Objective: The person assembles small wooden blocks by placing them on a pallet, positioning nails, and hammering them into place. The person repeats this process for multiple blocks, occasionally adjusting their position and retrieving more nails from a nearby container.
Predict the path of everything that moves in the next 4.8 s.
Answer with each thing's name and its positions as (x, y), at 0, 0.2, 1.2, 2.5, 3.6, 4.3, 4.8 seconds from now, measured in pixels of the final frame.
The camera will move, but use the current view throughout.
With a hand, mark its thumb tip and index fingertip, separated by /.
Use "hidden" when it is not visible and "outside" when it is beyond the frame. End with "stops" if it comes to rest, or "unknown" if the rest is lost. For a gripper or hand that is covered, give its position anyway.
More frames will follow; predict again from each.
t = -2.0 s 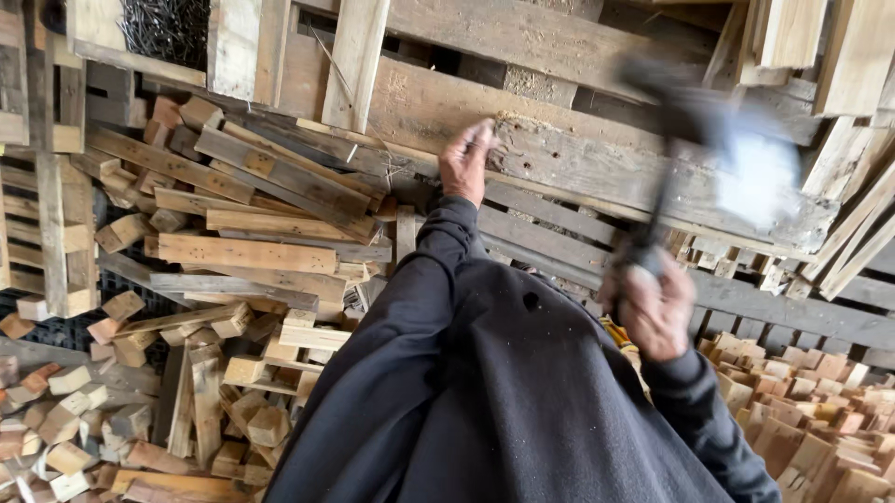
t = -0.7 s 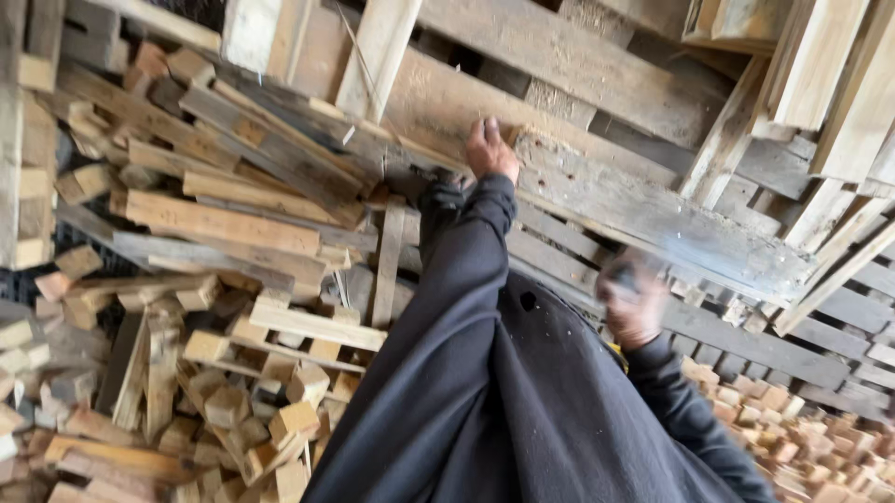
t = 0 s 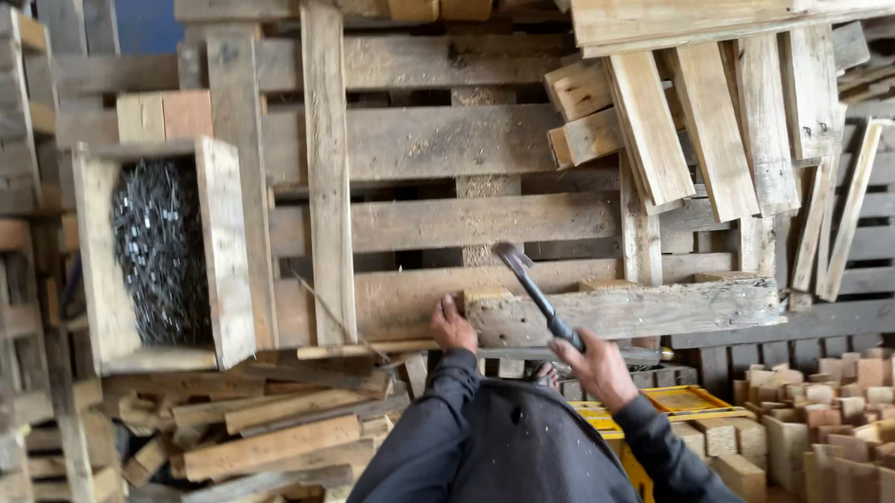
claw hammer: (538, 298) (506, 206) stops
weathered grey plank with attached blocks: (622, 312) (627, 319) (580, 353) outside hidden hidden hidden
left hand: (444, 287)/(451, 290) (454, 292)/(454, 298) (554, 353)/(527, 342) outside outside (519, 365)/(530, 370) (463, 298)/(473, 309)
right hand: (559, 343)/(573, 346) (532, 246)/(547, 229) (527, 383)/(511, 369) outside outside (570, 412)/(562, 394) (520, 333)/(510, 323)

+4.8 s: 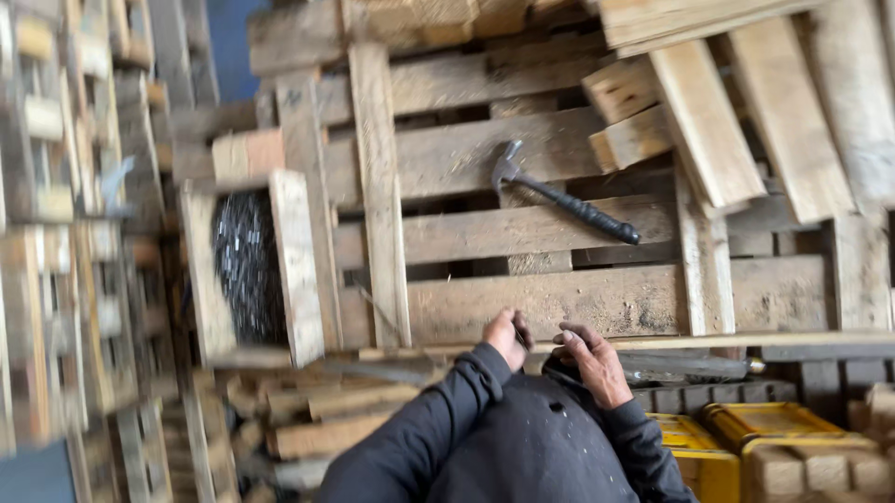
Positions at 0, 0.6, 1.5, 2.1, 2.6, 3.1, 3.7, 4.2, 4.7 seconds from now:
chipboard block: hidden hidden outside (459, 192) (515, 296) (520, 305) stops
chipboard block: hidden hidden outside (519, 199) (574, 311) (598, 325) (593, 322) (568, 317) (568, 317)
chipboard block: hidden hidden outside (576, 195) (622, 313) (644, 325) (641, 322) (656, 336) (705, 331)
left hand: (511, 299)/(521, 310) (216, 272)/(246, 251) unknown
right hand: (569, 334)/(560, 324) (558, 245)/(550, 244) outside (597, 250)/(600, 169) (625, 353)/(637, 297) (659, 360)/(656, 306) (647, 358)/(652, 296) (682, 374)/(682, 344) (715, 364)/(718, 336)

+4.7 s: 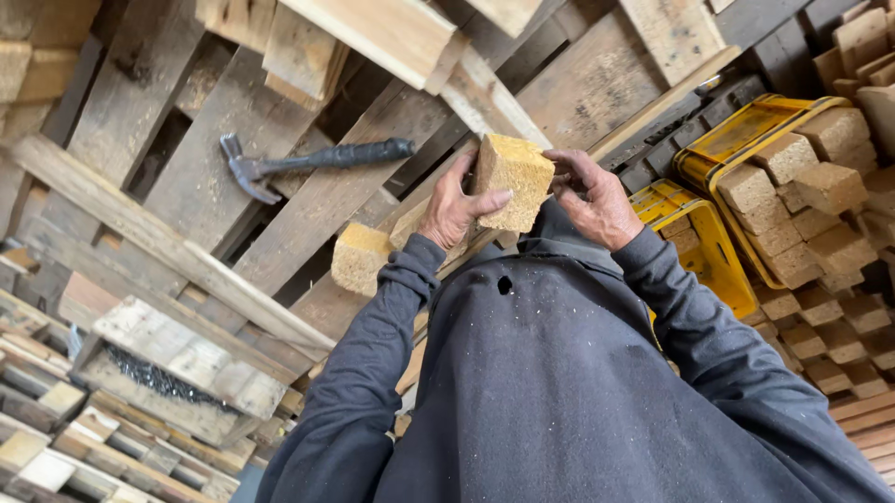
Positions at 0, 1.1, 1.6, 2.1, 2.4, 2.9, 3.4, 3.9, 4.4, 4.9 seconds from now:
chipboard block: (362, 258) (362, 258) (362, 258) (362, 258) (362, 258) (362, 258) (362, 258) (363, 248) (385, 258) (378, 264)
chipboard block: (411, 224) (411, 224) (411, 224) (435, 230) (451, 248) (488, 199) (494, 188) (481, 191) stops
chipboard block: (512, 182) (625, 105) (633, 98) stops
left hand: (508, 203)/(485, 147) (634, 126)/(603, 67) (394, 209)/(393, 176) (410, 273)/(369, 236) (420, 259)/(417, 218) (462, 241)/(467, 219) (484, 230)/(479, 202) (404, 271)/(338, 244) (375, 257)/(375, 228) (372, 277)/(348, 244)
right hand: (559, 190)/(548, 158) (605, 172)/(640, 131) (503, 239)/(505, 212) (437, 256)/(458, 199) (463, 274)/(472, 216) (529, 204)/(488, 175) (521, 207)/(531, 171) (423, 244)/(412, 224) (410, 305)/(408, 289) (420, 281)/(422, 259)

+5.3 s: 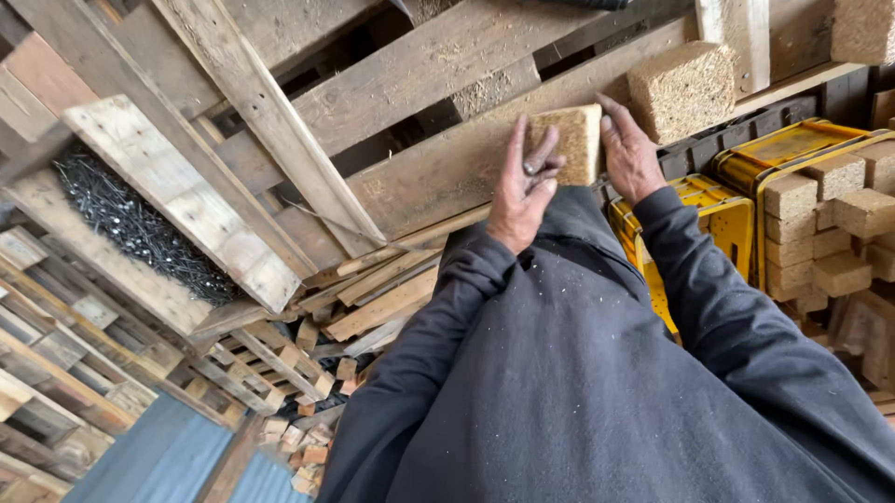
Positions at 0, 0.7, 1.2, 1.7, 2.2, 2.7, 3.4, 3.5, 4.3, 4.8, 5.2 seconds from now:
chipboard block: (564, 145) (497, 182) (498, 185) (498, 173) (534, 168) (538, 143) (560, 111) (554, 113) (534, 152) (517, 173) (519, 170)
left hand: (548, 179)/(517, 116) (482, 209)/(471, 175) (482, 212)/(472, 185) (474, 191)/(465, 178) (538, 143)/(552, 135) (504, 133)/(503, 119) (537, 102)/(533, 76) (531, 109)/(524, 85) (508, 161)/(499, 139) (528, 105)/(528, 93) (499, 177)/(484, 147)
right hand: (601, 122)/(595, 99) (527, 212)/(537, 181) (530, 216)/(535, 188) (533, 188)/(540, 161) (491, 249)/(491, 225) (544, 207)/(540, 158) (596, 155)/(606, 120) (580, 144)/(594, 108) (557, 178)/(570, 152) (501, 231)/(506, 213) (528, 199)/(555, 156)

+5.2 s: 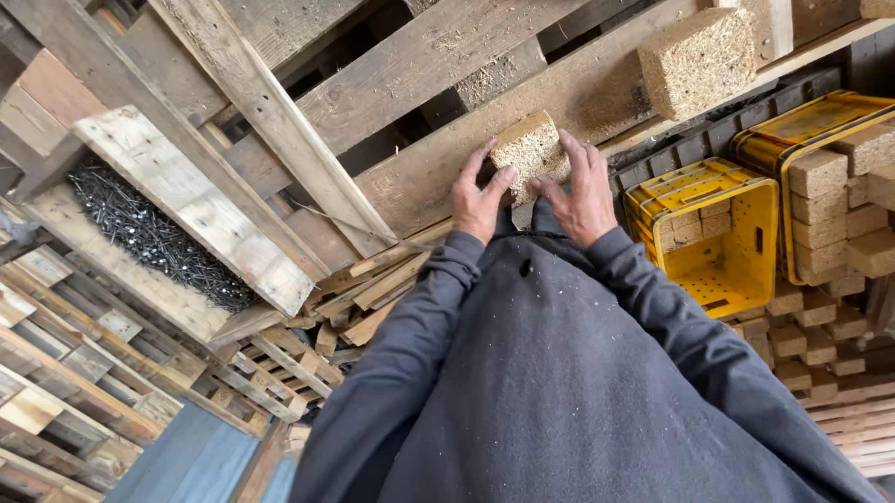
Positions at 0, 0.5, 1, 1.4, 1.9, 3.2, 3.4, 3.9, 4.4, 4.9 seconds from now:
light tan wooden plank: hidden hidden outside outside outside (808, 48) (788, 54) (781, 65) (768, 73) (755, 80)
left hand: (510, 165)/(492, 136) (530, 142)/(506, 91) outside outside outside (751, 103)/outside (851, 74)/outside (853, 80)/outside (843, 85)/outside (850, 79)/outside
right hand: (541, 186)/(566, 139) (573, 146)/(583, 120) outside outside outside (866, 79)/outside (804, 85)/outside (808, 73)/outside (804, 74)/outside (816, 69)/outside

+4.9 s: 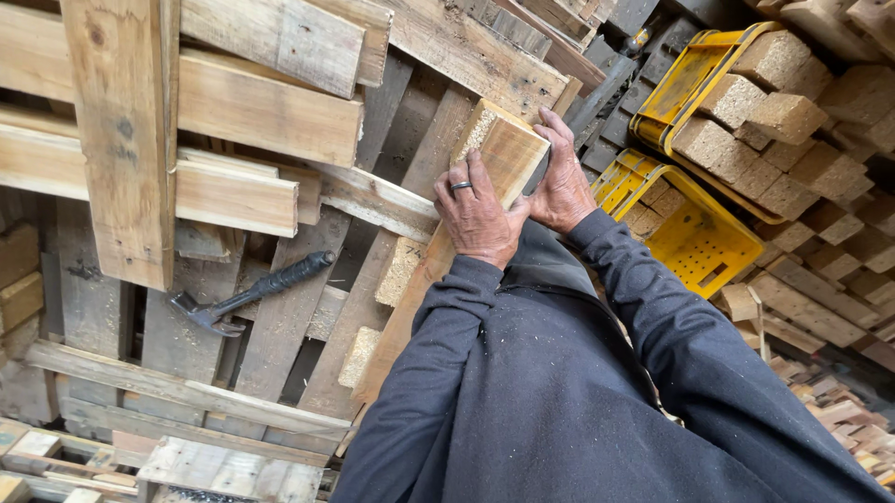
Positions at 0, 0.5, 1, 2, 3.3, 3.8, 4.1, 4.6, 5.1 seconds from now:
light tan wooden plank: (442, 254) (420, 262) (324, 380) stops
handful of nails: hidden hidden hidden hidden (257, 471) (267, 471) (243, 479) (218, 479) (396, 375)
left hand: (523, 198)/(471, 150) (490, 202)/(412, 161) (237, 441)/(227, 437) (266, 498)/(260, 497) (247, 492)/(247, 482) (247, 491)/(246, 487) (225, 491)/(227, 494) (209, 459)/(209, 462) (366, 337)/(371, 334)
right hand: (500, 198)/(539, 124) (578, 154)/(613, 104) (262, 375)/(254, 375) (266, 460)/(258, 457) (226, 466)/(214, 470) outside outside (227, 493)/(196, 501) (395, 395)/(374, 390)

